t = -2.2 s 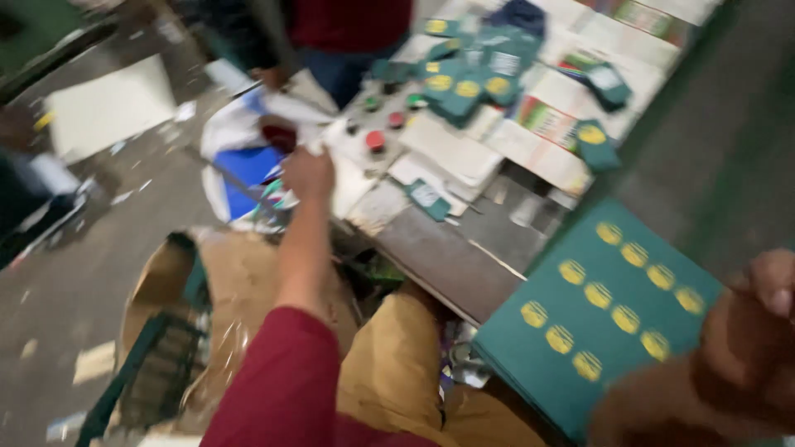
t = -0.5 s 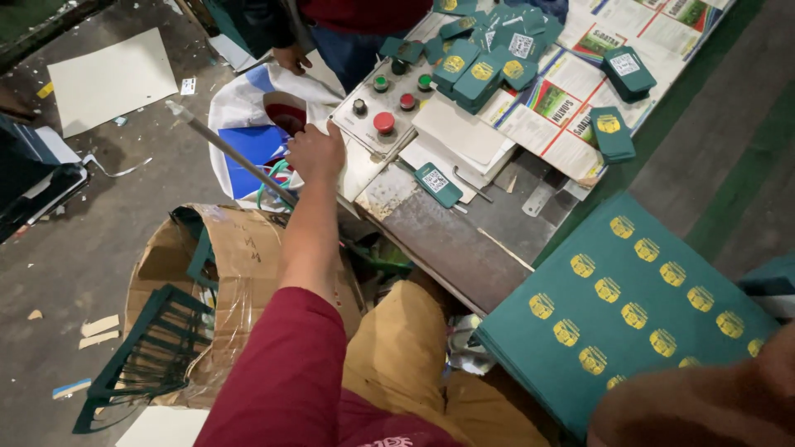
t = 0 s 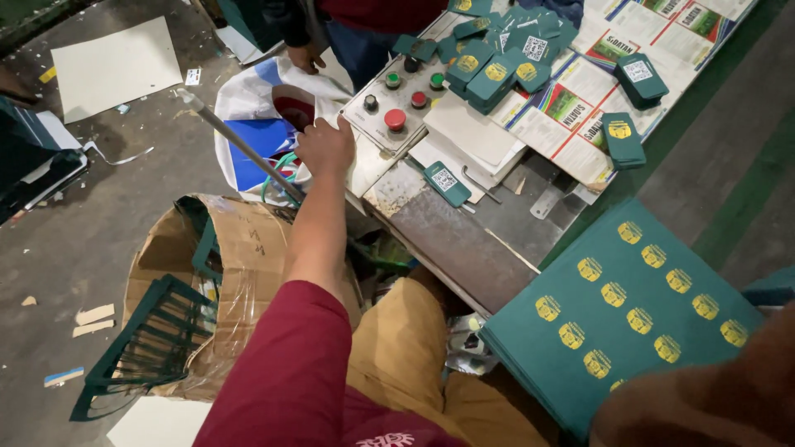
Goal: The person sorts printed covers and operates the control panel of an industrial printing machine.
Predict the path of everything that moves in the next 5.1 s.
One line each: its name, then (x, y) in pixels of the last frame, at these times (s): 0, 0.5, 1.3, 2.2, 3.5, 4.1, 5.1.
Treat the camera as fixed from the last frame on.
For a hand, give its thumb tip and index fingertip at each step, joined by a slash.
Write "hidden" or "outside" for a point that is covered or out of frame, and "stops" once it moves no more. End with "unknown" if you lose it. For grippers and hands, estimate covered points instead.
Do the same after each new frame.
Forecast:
green rolled pancake snack: hidden hidden (770, 125) (697, 400) hidden hidden (737, 372)

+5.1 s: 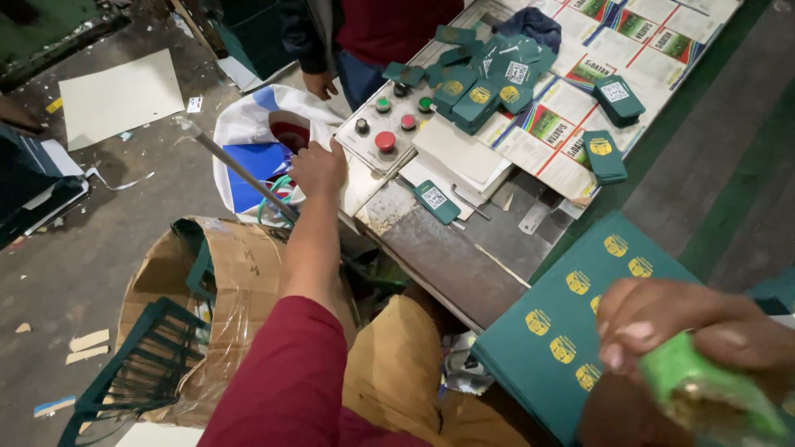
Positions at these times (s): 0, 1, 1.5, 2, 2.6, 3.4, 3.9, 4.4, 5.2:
green rolled pancake snack: (706, 389) (759, 354) (759, 335) (749, 325) (744, 325) (712, 297) (721, 306) stops
right hand: (691, 357)/(645, 346) (757, 342)/(730, 313) (764, 341)/(722, 311) (752, 343)/(705, 312) (734, 343)/(710, 312) (700, 320)/(678, 291) (696, 322)/(681, 291) (700, 326)/(709, 298) (686, 317)/(681, 298)

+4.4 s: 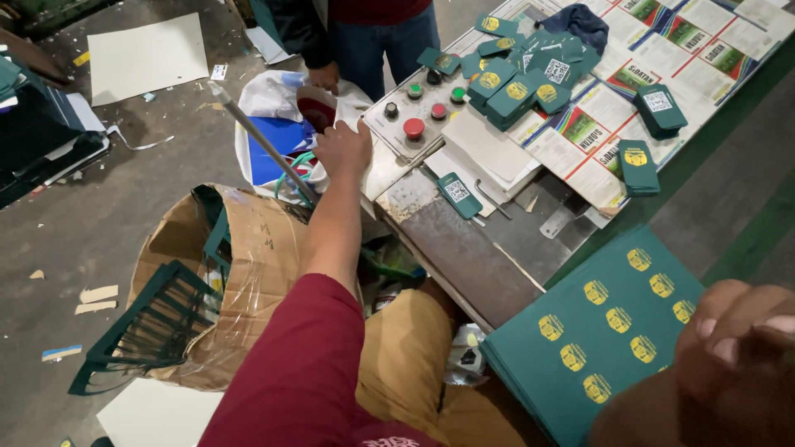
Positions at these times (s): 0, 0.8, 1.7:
right hand: (747, 356)/(761, 329) (738, 346)/(734, 326) (731, 343)/(731, 322)

